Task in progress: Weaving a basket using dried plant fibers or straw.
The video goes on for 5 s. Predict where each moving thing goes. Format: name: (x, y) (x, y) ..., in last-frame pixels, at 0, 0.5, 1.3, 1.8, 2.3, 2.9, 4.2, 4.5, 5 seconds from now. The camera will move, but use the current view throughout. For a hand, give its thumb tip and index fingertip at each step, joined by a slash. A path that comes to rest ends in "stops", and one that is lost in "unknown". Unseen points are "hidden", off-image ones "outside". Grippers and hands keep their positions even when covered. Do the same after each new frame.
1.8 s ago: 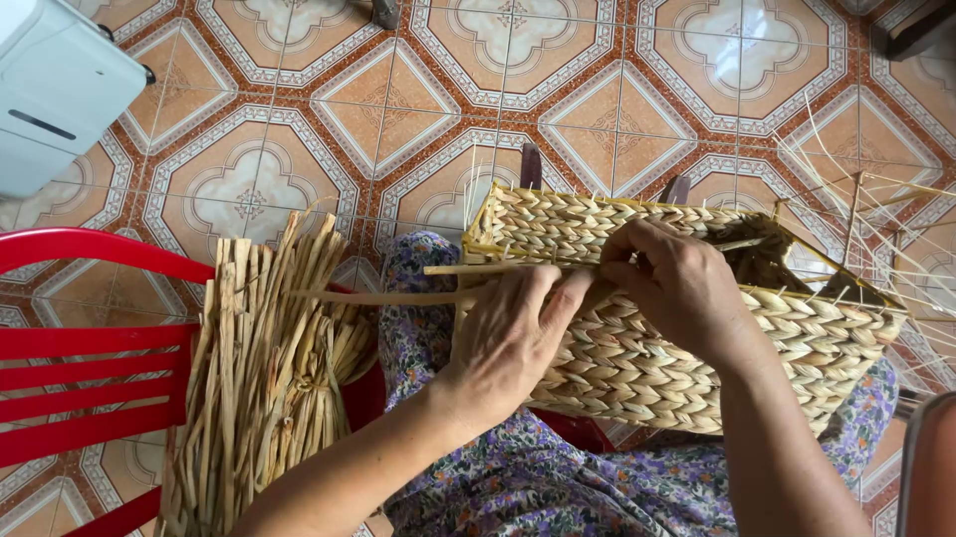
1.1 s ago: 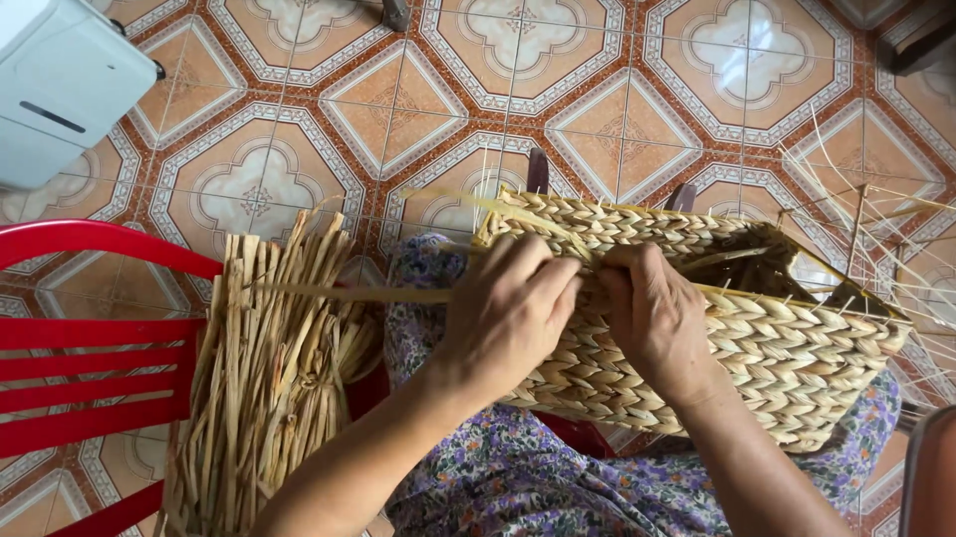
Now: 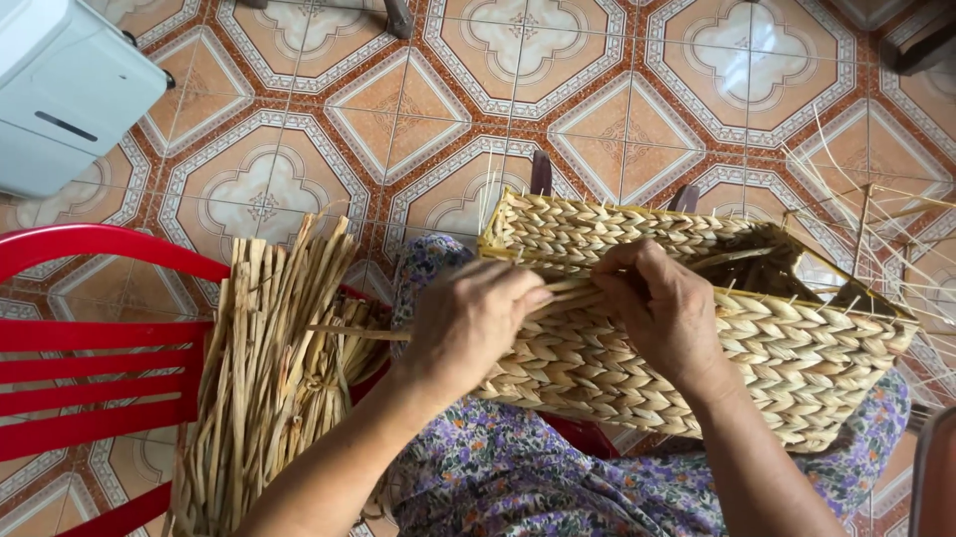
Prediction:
dried fiber weaving strands: (562, 294) (453, 320) (506, 206) (502, 195) (523, 293) (531, 290) (508, 297) (503, 296) (485, 300)
left hand: (543, 297)/(528, 296) (556, 297)/(552, 277) (546, 294)/(536, 268) (563, 287)/(558, 279) (497, 294)/(489, 301) (522, 297)/(510, 297) (494, 286)/(477, 279) (474, 284)/(438, 230) (465, 270)/(464, 263)
right hand: (602, 276)/(610, 265) (597, 265)/(607, 252) (587, 267)/(593, 253) (595, 262)/(600, 251) (567, 271)/(574, 262) (564, 295)/(564, 272) (549, 283)/(551, 270) (546, 277)/(538, 261) (519, 292)/(515, 262)

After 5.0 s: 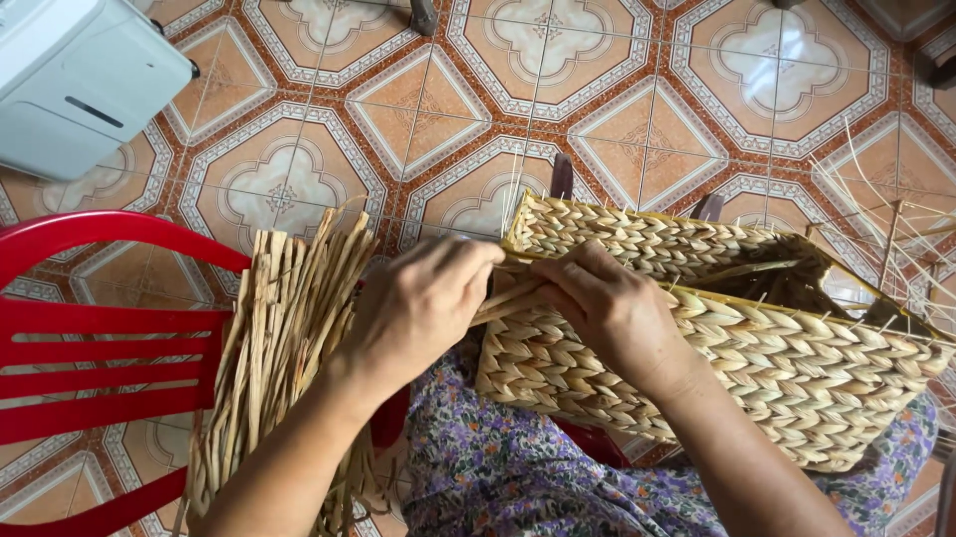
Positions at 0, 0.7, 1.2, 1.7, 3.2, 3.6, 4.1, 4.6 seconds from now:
dried fiber weaving strands: (508, 298) (487, 258) (492, 216) (477, 262) (500, 273) (499, 284) (488, 298) (487, 299)
left hand: (488, 268)/(489, 261) (530, 307)/(527, 300) (535, 273)/(519, 261) (538, 279)/(529, 261) (482, 276)/(487, 265) (490, 261)/(501, 261) (492, 253)/(502, 244) (504, 254)/(510, 256)
right hand: (542, 292)/(539, 262) (552, 300)/(544, 261) (551, 261)/(559, 247) (550, 261)/(547, 253) (516, 263)/(524, 248) (543, 285)/(520, 248) (545, 285)/(519, 250) (558, 292)/(526, 248)

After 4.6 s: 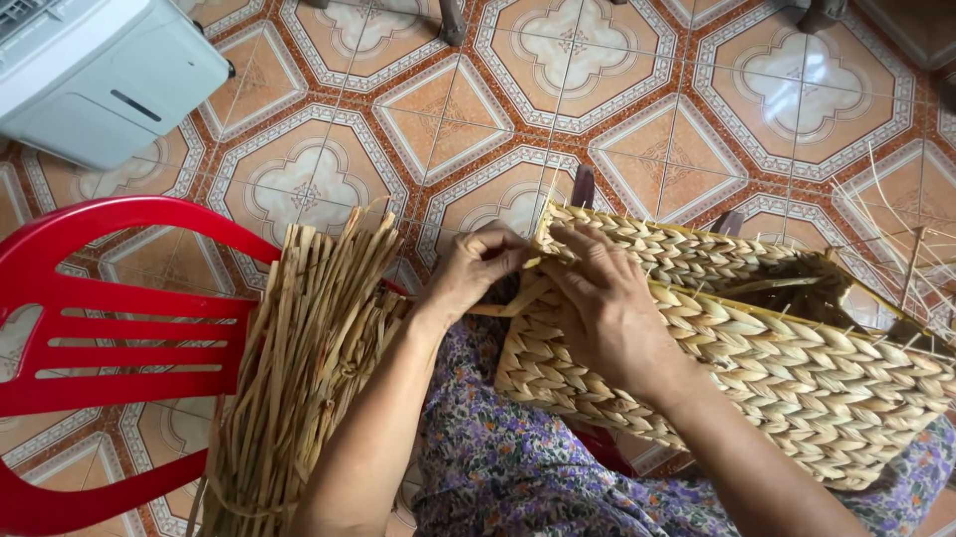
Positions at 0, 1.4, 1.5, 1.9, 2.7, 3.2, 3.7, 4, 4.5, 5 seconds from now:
woven rectangular basket: (724, 349) (724, 347) (723, 346) (727, 350) (715, 340) (707, 350) (703, 341) (677, 336) (706, 339) (691, 331)
dried fiber weaving strands: (508, 301) (483, 321) (482, 321) (495, 317) (487, 322) (498, 332) stops
left hand: (527, 257)/(533, 259) (511, 262)/(515, 252) (515, 262)/(517, 254) (506, 261)/(511, 264) (494, 242)/(496, 239) (490, 247)/(488, 218) (596, 287)/(584, 279) (573, 284)/(568, 275) (606, 253)/(615, 226) (683, 360)/(691, 336)
right hand: (580, 297)/(550, 252) (547, 260)/(547, 239) (543, 260)/(548, 242) (546, 265)/(545, 233) (702, 304)/(694, 297) (871, 450)/(872, 446) (847, 422)/(841, 417) outside unknown

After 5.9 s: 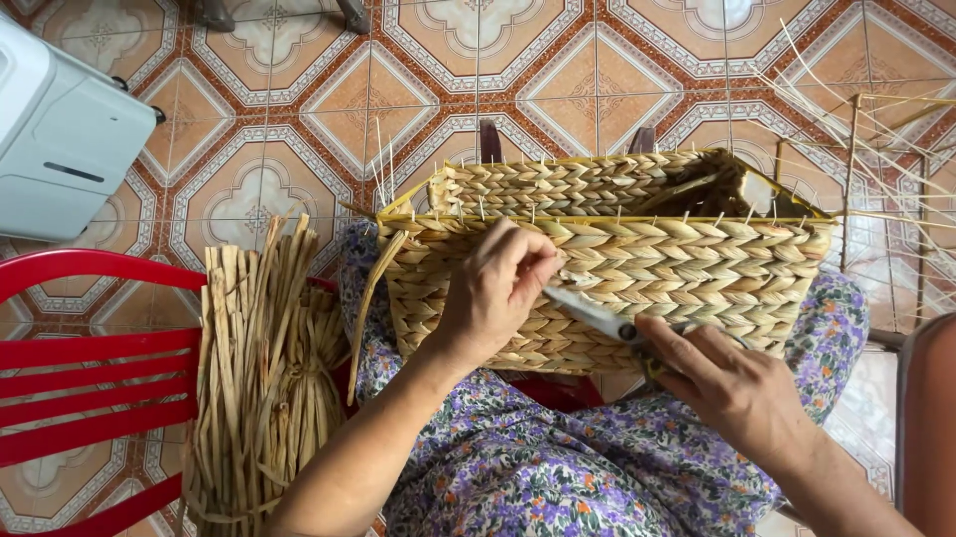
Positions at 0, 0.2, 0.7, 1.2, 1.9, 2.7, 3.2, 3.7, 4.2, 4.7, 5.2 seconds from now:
metal scissors: (627, 331) (682, 330) (675, 327) (670, 326) (728, 333) (682, 337) (674, 292) (556, 210) (543, 205) (559, 214) (736, 195)
dried fiber weaving strands: (364, 298) (364, 298) (364, 298) (364, 298) (364, 298) (389, 262) (371, 300) stops
left hand: (556, 263)/(544, 262) (542, 288)/(535, 280) (586, 289)/(577, 283) (584, 284)/(576, 277) (568, 430)/(592, 409) (394, 293)/(387, 289) (436, 294)/(431, 281) (489, 281)/(467, 227) (493, 283)/(469, 227) (491, 282)/(469, 226) (483, 281)/(469, 239)
right hand: (659, 375)/(650, 322) (701, 378)/(701, 322) (705, 375)/(693, 308) (702, 375)/(690, 312) (751, 385)/(751, 317) (711, 397)/(709, 315) (712, 363)/(704, 272) (598, 268)/(580, 205) (591, 264)/(570, 201) (609, 262)/(587, 207) (776, 261)/(755, 180)

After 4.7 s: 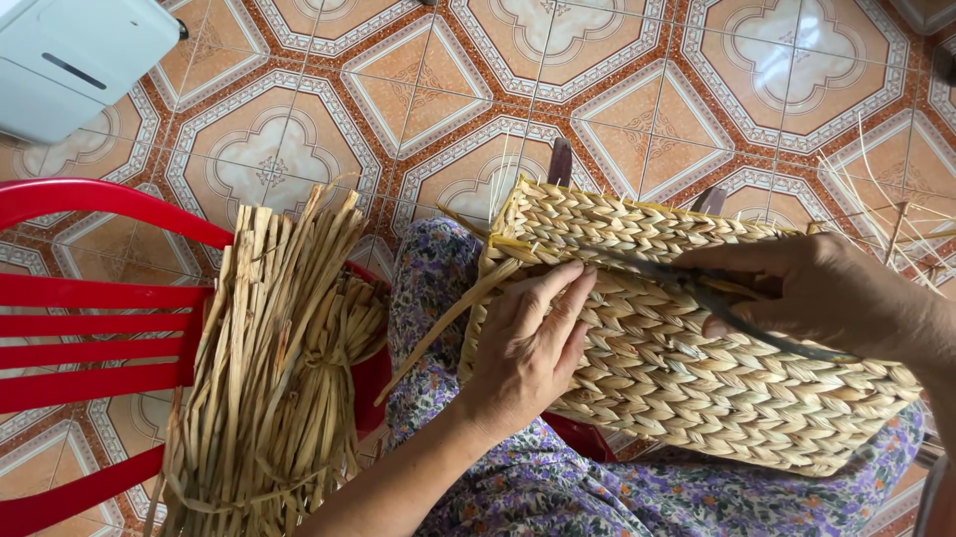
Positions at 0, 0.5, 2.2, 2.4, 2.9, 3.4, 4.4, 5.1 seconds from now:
woven rectangular basket: (687, 331) (695, 329) (714, 339) (706, 332) (707, 336) (702, 336) (702, 332) (690, 323)
metal scissors: (687, 279) (864, 298) hidden hidden hidden hidden hidden hidden
left hand: (587, 329)/(589, 270) (584, 328)/(593, 287) (501, 237)/(500, 205) (520, 245)/(522, 224) (529, 262)/(516, 246) (529, 266)/(516, 240) (654, 270)/(660, 238) (747, 312)/(709, 309)
right hand: (703, 329)/(683, 264) (863, 362)/(857, 275) unknown

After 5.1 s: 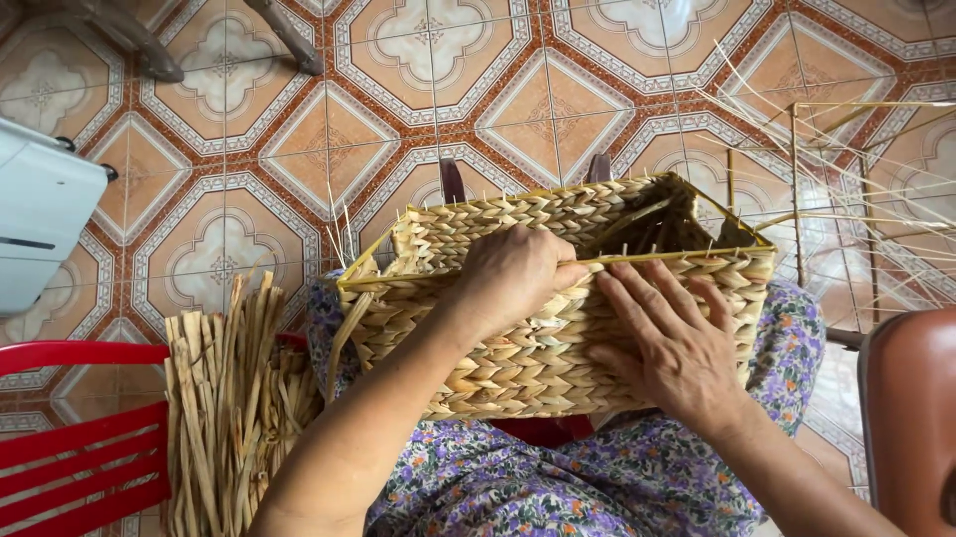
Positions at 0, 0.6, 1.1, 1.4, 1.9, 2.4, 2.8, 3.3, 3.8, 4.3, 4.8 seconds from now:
woven rectangular basket: (560, 298) (546, 298) (545, 302) (533, 297) (556, 295) (550, 308) (505, 329) (479, 309) (474, 307) (480, 304) (472, 307)
dried fiber weaving strands: (341, 336) (341, 336) (341, 336) (341, 336) (341, 336) (341, 336) (366, 341) (347, 352) (355, 361) stops
single dried fiber strand: hidden hidden hidden hidden hidden hidden hidden hidden (194, 351) (213, 343) (239, 379)
left hand: (587, 275)/(558, 282) (623, 268)/(615, 208) (662, 267)/(658, 229) (698, 255)/(699, 237) (587, 202)/(598, 175) (296, 333)/(299, 325) (346, 282)/(358, 302) (314, 300)/(316, 288) (214, 391)/(217, 387) (214, 396)/(213, 394) (216, 417)/(220, 413)
right hand: (592, 347)/(605, 273) (691, 319)/(700, 274) (684, 306)/(691, 285) (802, 305)/(775, 306) (800, 304)/(773, 316) (675, 300)/(666, 298) (406, 302)/(389, 283) (354, 280)/(360, 265) (364, 277)/(373, 264) stops

